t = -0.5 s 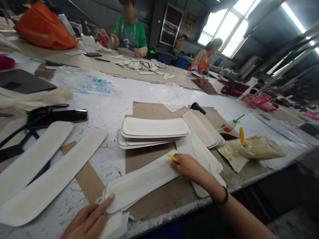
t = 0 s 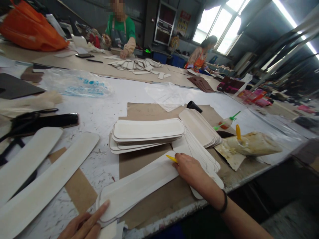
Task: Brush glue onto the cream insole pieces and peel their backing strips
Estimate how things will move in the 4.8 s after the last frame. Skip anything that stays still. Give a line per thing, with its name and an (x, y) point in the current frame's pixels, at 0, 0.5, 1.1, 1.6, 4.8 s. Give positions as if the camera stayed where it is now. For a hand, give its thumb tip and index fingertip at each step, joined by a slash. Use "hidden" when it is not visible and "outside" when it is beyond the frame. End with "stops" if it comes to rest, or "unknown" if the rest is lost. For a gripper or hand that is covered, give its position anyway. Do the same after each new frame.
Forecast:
yellow-handled glue brush: (173, 159) (183, 158) (193, 180) (190, 177) (187, 169)
bundle of translucent backing strips: hidden (107, 229) (43, 236) outside outside
cream insole piece: (140, 186) (141, 182) (138, 191) (134, 195) (138, 193)
single translucent backing strip: (140, 187) (142, 184) (138, 193) (133, 197) (137, 198)
right hand: (176, 162)/(176, 162) (173, 162)/(181, 168) (173, 169)/(182, 173) (174, 178)/(183, 186) (173, 168)/(176, 173)

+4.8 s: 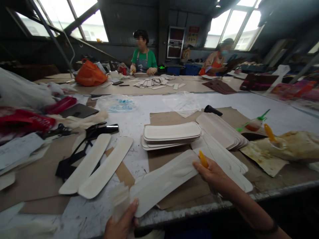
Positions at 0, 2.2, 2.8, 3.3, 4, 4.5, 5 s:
yellow-handled glue brush: (204, 162) (210, 128) (205, 123) (191, 158) (178, 167) (201, 156) (186, 170)
bundle of translucent backing strips: (120, 201) (122, 140) (133, 141) (135, 204) (150, 219) stops
cream insole piece: (164, 181) (170, 143) (173, 132) stops
cream insole piece: hidden (168, 167) (168, 167) (168, 167) (167, 174) stops
single translucent backing strip: (164, 182) (168, 141) (172, 130) hidden hidden hidden hidden
left hand: (138, 197)/(134, 216) (135, 139)/(134, 152) (142, 128)/(138, 135) (131, 202)/(142, 198) (140, 211)/(149, 204) unknown
right hand: (192, 161)/(195, 166) (201, 128)/(205, 138) (201, 123)/(203, 128) (191, 143)/(187, 154) (171, 164)/(175, 168) (195, 153)/(199, 156) (178, 168)/(180, 172)

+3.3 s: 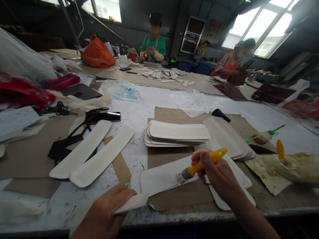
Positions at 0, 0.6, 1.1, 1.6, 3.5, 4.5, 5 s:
yellow-handled glue brush: (200, 166) (182, 171) (207, 163) (191, 177) (173, 181) (176, 202) (239, 203)
bundle of translucent backing strips: (131, 204) (144, 221) (144, 221) (145, 221) (124, 188) (146, 206) (141, 217)
single translucent backing strip: hidden hidden hidden hidden hidden (157, 177) (220, 192)
left hand: (127, 202)/(139, 198) (133, 209)/(143, 203) unknown
right hand: (204, 150)/(195, 160) (175, 167)/(177, 171) (201, 159)/(204, 162) (182, 173)/(183, 177) (159, 182)/(163, 191) (159, 183)/(164, 191) (232, 176)/(232, 178)

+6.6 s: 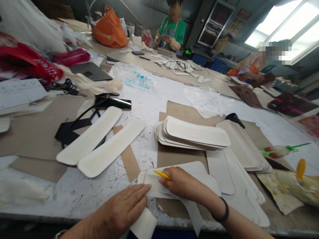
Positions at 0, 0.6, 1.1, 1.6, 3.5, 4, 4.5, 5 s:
yellow-handled glue brush: (162, 175) (158, 175) (162, 178) (215, 189) (255, 220) (246, 215) (242, 212) (252, 187)
bundle of translucent backing strips: (143, 224) (145, 218) (146, 214) (145, 216) (124, 189) (127, 195) (142, 161) (153, 137)
cream insole piece: (182, 185) (187, 190) (189, 192) (186, 190) (194, 189) (196, 204) (180, 187) (194, 160)
single translucent backing strip: (187, 202) (187, 205) (189, 206) (180, 189) (190, 187) (187, 197) (173, 185) (187, 160)
left hand: (139, 207)/(148, 202) (139, 205)/(148, 198) (138, 202)/(149, 195) (137, 204)/(148, 197) (139, 173)/(138, 176) (150, 187)/(147, 182) unknown
right hand: (161, 180)/(163, 185) (160, 180)/(162, 182) (165, 189)/(168, 186) (213, 190)/(211, 194) (234, 192)/(240, 204) (234, 193)/(228, 200) (233, 180)/(225, 195) (240, 159)/(237, 172)

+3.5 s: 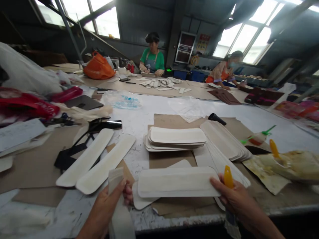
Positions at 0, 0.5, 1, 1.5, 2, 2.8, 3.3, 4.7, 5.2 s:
yellow-handled glue brush: (229, 196) (222, 194) (220, 193) (220, 169) (209, 131) (178, 154) (174, 153) (190, 154) (183, 166)
bundle of translucent backing strips: (118, 196) (119, 196) (130, 166) (138, 146) (143, 131) (148, 126) (173, 127) (136, 142) (157, 152)
cream insole piece: (178, 183) (171, 188) (161, 183) (168, 159) (175, 135) (175, 132) stops
single translucent backing strip: (178, 184) (171, 189) (162, 184) (169, 159) (176, 135) hidden hidden hidden hidden
left hand: (129, 178)/(131, 184) (136, 185)/(136, 184) unknown
right hand: (209, 177)/(219, 188) (208, 177)/(210, 187) (208, 168)/(208, 184) (207, 148)/(210, 160) (203, 132)/(206, 138) (182, 156)/(181, 158) (179, 154)/(179, 156) (187, 155)/(187, 158) (174, 147)/(172, 150)

